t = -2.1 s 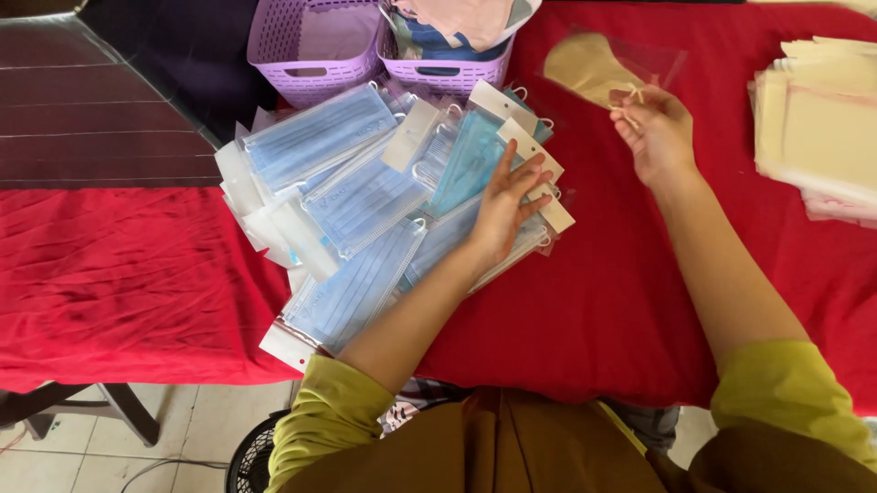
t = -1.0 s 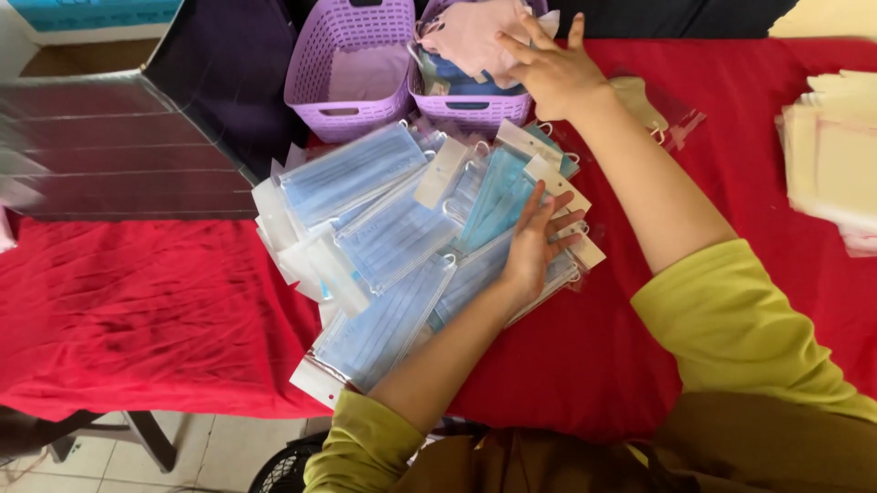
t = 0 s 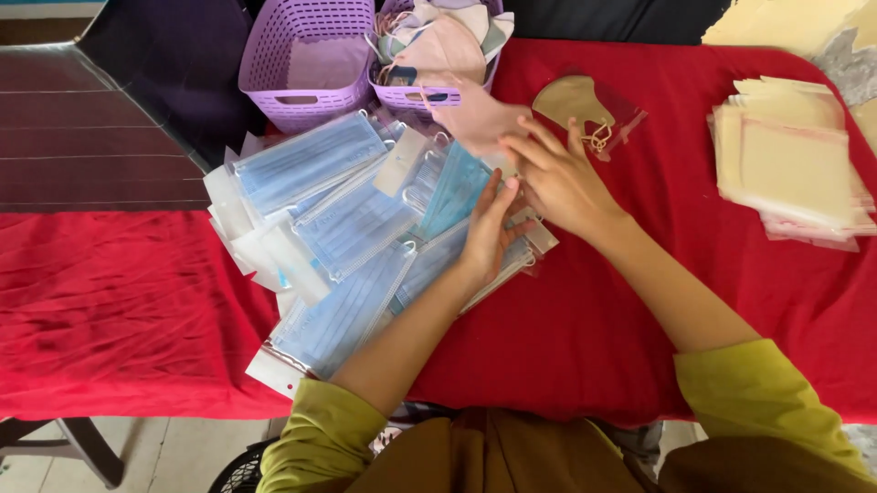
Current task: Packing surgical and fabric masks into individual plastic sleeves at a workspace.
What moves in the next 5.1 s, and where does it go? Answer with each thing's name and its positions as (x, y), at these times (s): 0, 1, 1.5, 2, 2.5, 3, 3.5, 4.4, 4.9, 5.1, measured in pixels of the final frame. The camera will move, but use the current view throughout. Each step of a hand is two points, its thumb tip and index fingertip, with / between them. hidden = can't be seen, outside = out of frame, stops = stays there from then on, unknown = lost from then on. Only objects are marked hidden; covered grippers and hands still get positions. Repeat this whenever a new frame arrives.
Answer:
pink fabric mask: (482, 119) (532, 196) (537, 223) (537, 223) (537, 223) (537, 223) (528, 222) (565, 270) stops
clear plastic sleeve: hidden (791, 169) (682, 128) (583, 200) (565, 152) (545, 138) (515, 150) (497, 154) stops
left hand: (514, 178)/(500, 172) (504, 186)/(503, 177) (532, 203)/(478, 152) (553, 215)/(549, 174) (528, 182)/(509, 165) (512, 173)/(516, 157) (494, 168)/(488, 162) (471, 157)/(469, 161) stops
right hand: (522, 184)/(510, 156) (799, 181)/(807, 188) (728, 133)/(721, 135) (615, 202)/(616, 201) (527, 248)/(547, 180) (572, 199)/(598, 144) (530, 231)/(542, 182) (577, 262)/(563, 219) (565, 256)/(572, 237) (560, 262)/(561, 217)

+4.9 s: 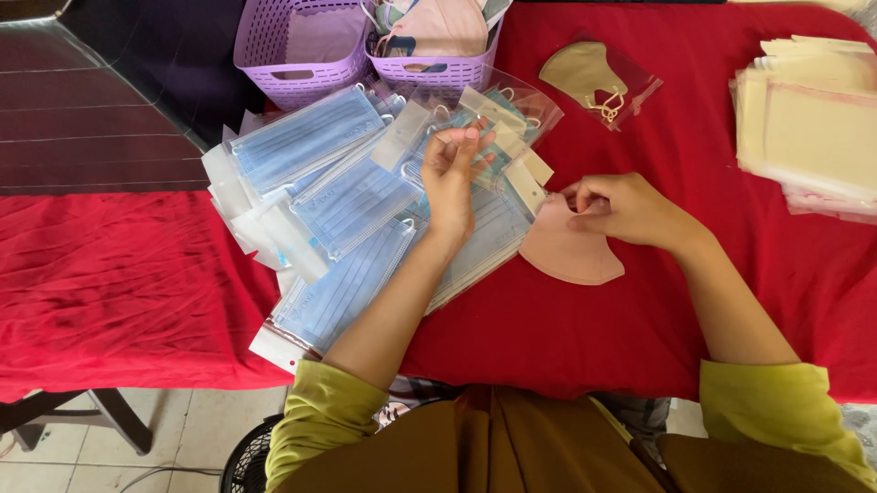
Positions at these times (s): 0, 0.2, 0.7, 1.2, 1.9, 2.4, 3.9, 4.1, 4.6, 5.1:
pink fabric mask: (569, 245) (568, 245) (568, 219) (571, 182) (569, 172) (596, 147) (569, 145) (566, 155) (560, 158) (560, 161)
clear plastic sleeve: (497, 125) (498, 124) (499, 124) (504, 127) (540, 141) (571, 131) (537, 116) (537, 109) stops
left hand: (472, 131)/(470, 133) (474, 132)/(472, 133) (477, 132)/(473, 134) (488, 137)/(485, 139) (526, 161)/(524, 154) (536, 170)/(535, 169) (530, 168)/(468, 100) (532, 171)/(477, 100) (529, 169)/(475, 100) (527, 169)/(481, 103)
right hand: (568, 231)/(576, 211) (563, 236)/(565, 191) (575, 215)/(603, 204) (580, 170)/(583, 167) (561, 186)/(572, 163) (580, 162)/(590, 152) (591, 164)/(590, 161) (576, 177)/(579, 167) (564, 184)/(571, 182) (557, 183)/(565, 182)

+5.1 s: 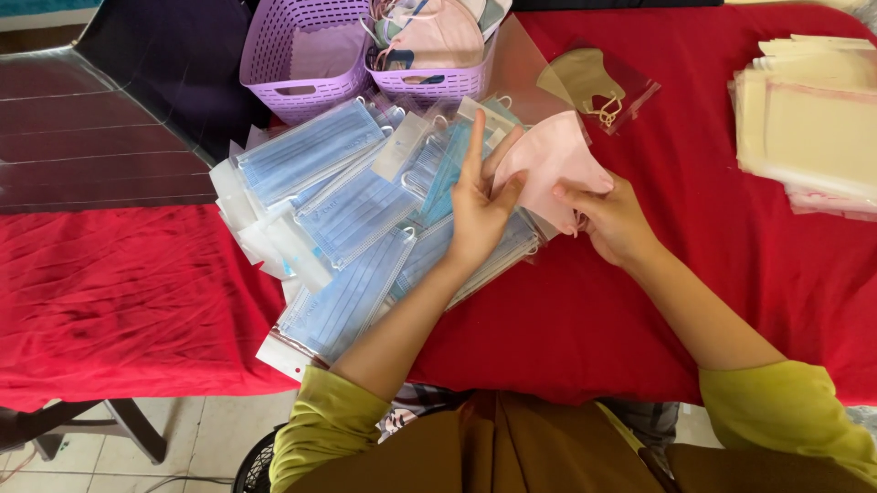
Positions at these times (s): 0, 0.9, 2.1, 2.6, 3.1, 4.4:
pink fabric mask: (552, 168) (566, 157) (555, 164) (572, 163) (566, 168) (550, 151)
clear plastic sleeve: (530, 112) (559, 101) (549, 119) (561, 128) (541, 134) (550, 134)
left hand: (522, 176)/(475, 114) (530, 176)/(515, 131) (539, 180)/(529, 153) (549, 189)/(547, 175) (549, 169)/(555, 196) (546, 186)/(549, 182)

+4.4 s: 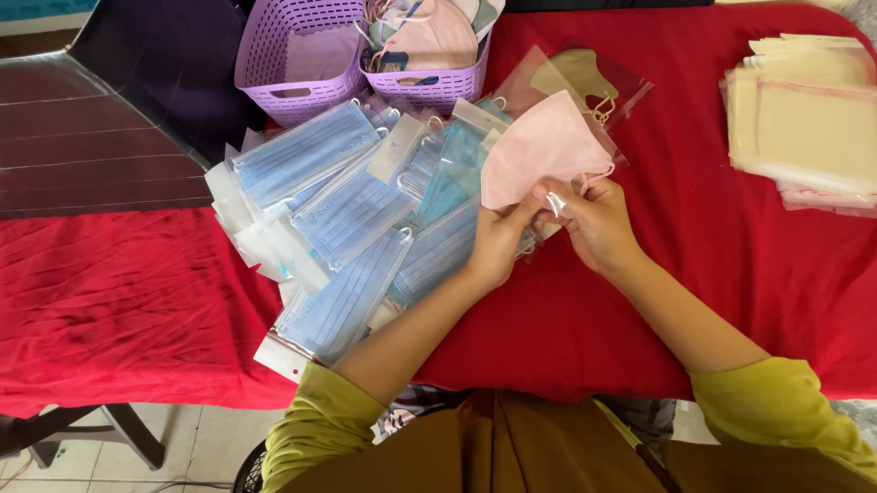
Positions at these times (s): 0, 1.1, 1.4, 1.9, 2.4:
pink fabric mask: (544, 151) (546, 150) (552, 151) (534, 139) (524, 139)
clear plastic sleeve: (544, 134) (547, 149) (559, 156) (542, 148) (537, 152)
left hand: (541, 185)/(543, 181) (544, 187)/(539, 173) (559, 191)/(558, 181) (526, 171)/(542, 186) (522, 176)/(534, 172)
right hand: (544, 186)/(555, 194) (547, 177)/(567, 196) (560, 177)/(574, 191) (562, 168)/(565, 171) (568, 166)/(558, 162)

